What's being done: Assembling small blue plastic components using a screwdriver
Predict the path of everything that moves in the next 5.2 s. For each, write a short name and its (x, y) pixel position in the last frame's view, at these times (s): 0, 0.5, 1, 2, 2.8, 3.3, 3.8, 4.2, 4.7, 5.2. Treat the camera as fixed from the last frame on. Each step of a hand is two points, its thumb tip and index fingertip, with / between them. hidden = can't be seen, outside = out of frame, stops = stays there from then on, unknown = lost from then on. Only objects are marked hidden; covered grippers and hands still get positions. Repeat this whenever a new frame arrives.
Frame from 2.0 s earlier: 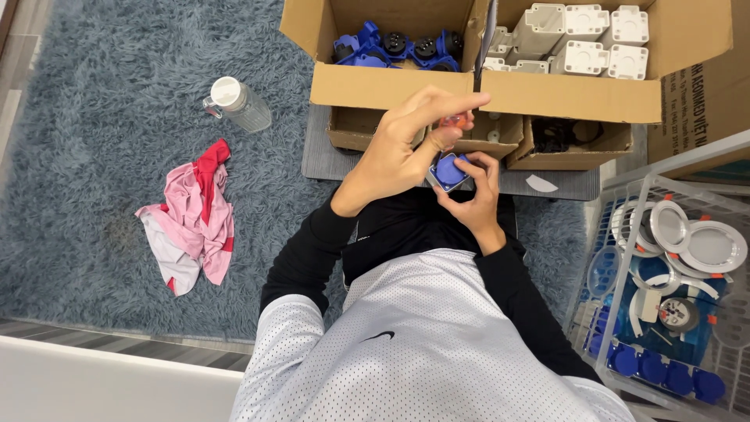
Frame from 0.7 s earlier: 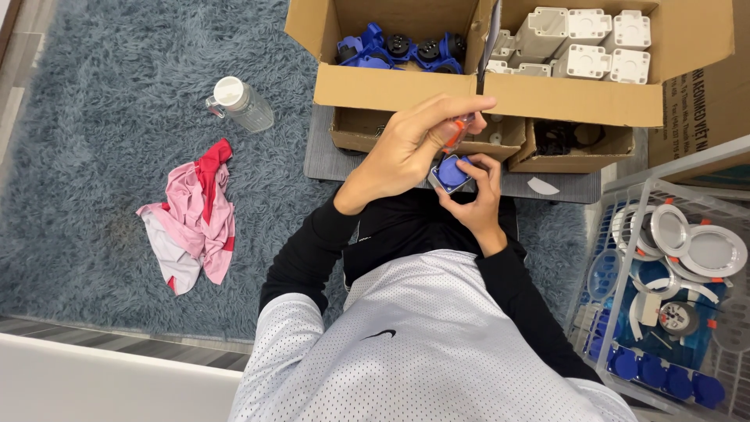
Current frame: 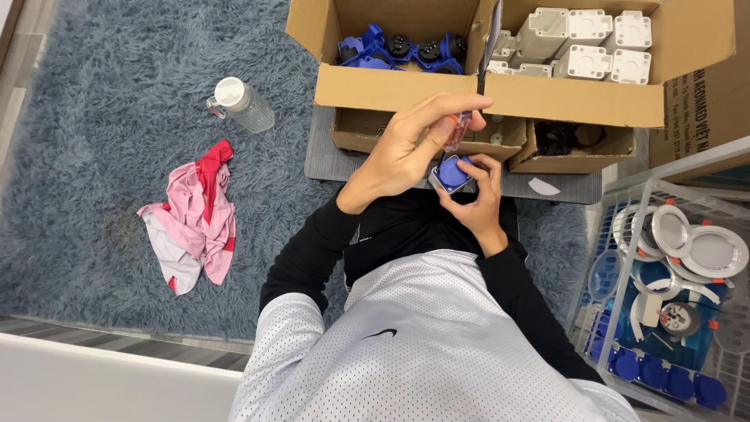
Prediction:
orange-handled screwdriver: (454, 132) (452, 132) (447, 133) (451, 129) (445, 131) (452, 148) (465, 272) (472, 251) stops
assembled blue and white socket: (451, 175) (451, 175) (450, 175) (451, 174) (451, 174) (452, 177) (450, 175) (462, 186) (458, 202) (451, 193)
left hand: (454, 121)/(489, 102) (450, 119)/(487, 101) (446, 115)/(484, 100) (469, 140)/(477, 93) (446, 115)/(475, 88) (467, 159)/(473, 113) (480, 294)/(493, 285) (451, 229)/(456, 212) (443, 210)/(454, 171) (448, 213)/(439, 166)
right hand: (437, 188)/(462, 160) (438, 188)/(462, 160) (437, 188)/(462, 160) (438, 188)/(462, 160) (438, 188)/(462, 160) (438, 190)/(462, 162) (439, 191)/(462, 159) (454, 201)/(478, 167) (450, 221)/(472, 188) (449, 221)/(475, 169)

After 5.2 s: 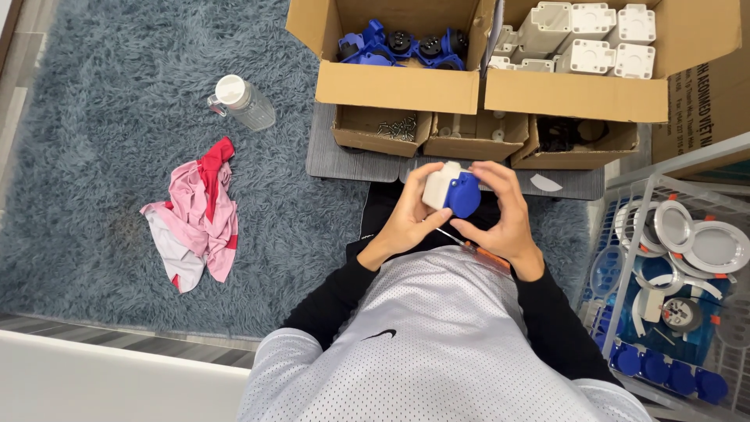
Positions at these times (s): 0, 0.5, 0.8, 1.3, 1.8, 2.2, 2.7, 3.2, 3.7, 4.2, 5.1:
left hand: (450, 211)/(441, 164) (467, 229)/(442, 174) (442, 201)/(449, 167) (457, 224)/(450, 169) (453, 217)/(449, 167) (451, 212)/(453, 171) (458, 231)/(456, 170) (448, 202)/(458, 178) (459, 234)/(460, 176) (447, 202)/(457, 174) (443, 203)/(448, 169)
right hand: (451, 219)/(477, 167) (460, 211)/(478, 167) (457, 222)/(463, 183) (480, 203)/(478, 161) (458, 221)/(469, 177) (457, 225)/(471, 175) (466, 218)/(473, 173) (461, 223)/(467, 182) (474, 208)/(476, 172) (461, 223)/(464, 190) (463, 222)/(469, 175)

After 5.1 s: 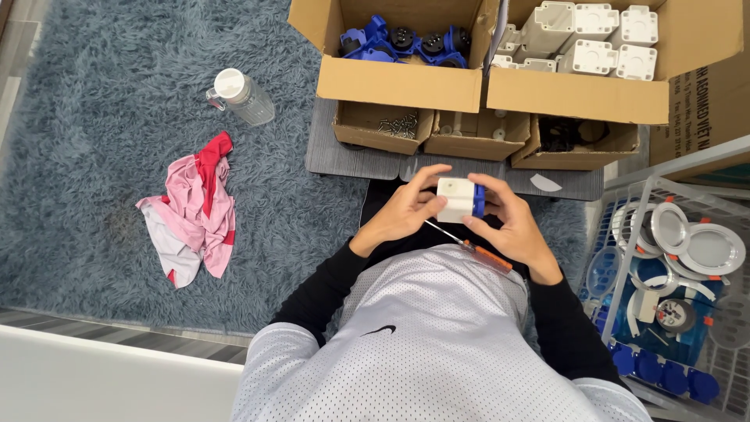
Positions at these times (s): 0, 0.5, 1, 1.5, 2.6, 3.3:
assembled blue and white socket: (459, 200) (460, 197) (461, 200) (460, 200) (468, 199) (555, 211)
left hand: (445, 202)/(449, 168) (454, 218)/(453, 171) (456, 215)/(455, 172) (457, 213)/(458, 176) (460, 223)/(462, 179) (470, 234)/(477, 203)
right hand: (464, 221)/(471, 175) (471, 208)/(473, 166) (462, 220)/(466, 179) (461, 228)/(470, 177) (476, 217)/(481, 172) (535, 234)/(552, 201)

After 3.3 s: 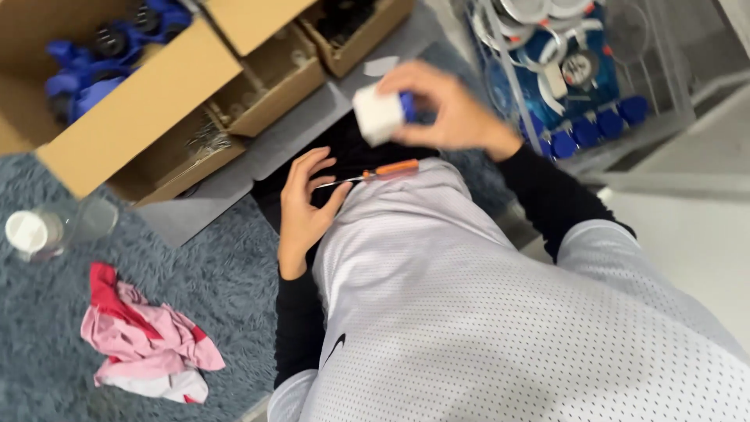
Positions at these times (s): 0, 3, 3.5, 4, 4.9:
assembled blue and white socket: (383, 113) (549, 116) stops
left hand: (347, 183)/(327, 150) (313, 184)/(305, 157) unknown
right hand: (397, 134)/(381, 93) (542, 76)/(538, 65) (480, 40)/(476, 21) (331, 31)/(342, 15) (323, 29)/(348, 30)

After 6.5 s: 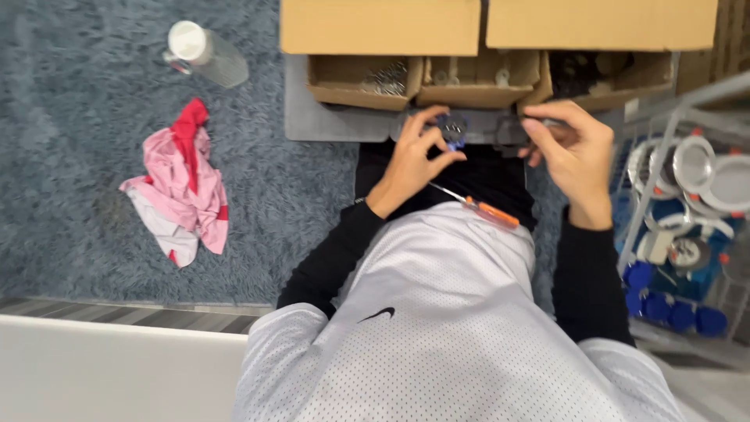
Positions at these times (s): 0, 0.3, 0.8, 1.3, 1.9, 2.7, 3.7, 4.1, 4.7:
blue socket cover with black core: (449, 130) (450, 127) (455, 123) (456, 127) (455, 127) (455, 127) (455, 129) (457, 134) (462, 141)
black rubber gasket: (513, 132) (483, 139) (470, 140) (457, 130) (456, 126) (455, 128) (455, 133) (457, 136) (462, 144)
left hand: (463, 154)/(440, 148) (462, 152)/(440, 145) (442, 148)/(448, 146) (441, 135)/(448, 133) (437, 131)/(449, 127) (440, 133)/(445, 131) (452, 153)/(442, 139) (460, 156)/(448, 115) (465, 160)/(452, 120)
right hand: (528, 122)/(528, 110) (494, 133)/(502, 115) (466, 135)/(485, 125) (467, 138)/(470, 134) (469, 133)/(467, 132) (471, 133)/(467, 132) (475, 140)/(470, 139) (478, 122)/(475, 114) (483, 127)/(483, 127)

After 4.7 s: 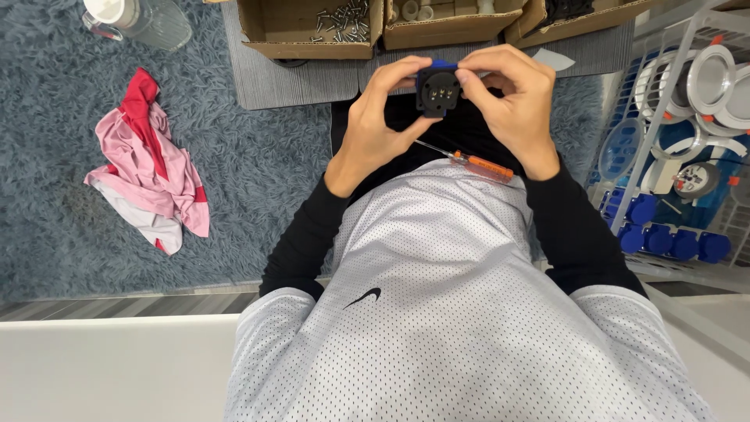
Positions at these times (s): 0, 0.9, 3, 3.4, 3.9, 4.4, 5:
blue socket cover with black core: (437, 89) (449, 108) (392, 115) (400, 94) (444, 99) (448, 102) (410, 143)
black rubber gasket: (437, 94) (448, 114) (390, 118) (407, 95) hidden hidden hidden
white plastic socket housing: hidden hidden hidden (526, 58) (469, 98) (473, 97) (429, 122)
left hand: (442, 113)/(421, 65) (453, 136)/(429, 86) (394, 152)/(380, 93) (400, 131)/(392, 59) (455, 147)/(435, 60) (460, 150)/(442, 70) (432, 156)/(435, 81)
right hand: (461, 68)/(461, 69) (472, 84)/(476, 78) unknown

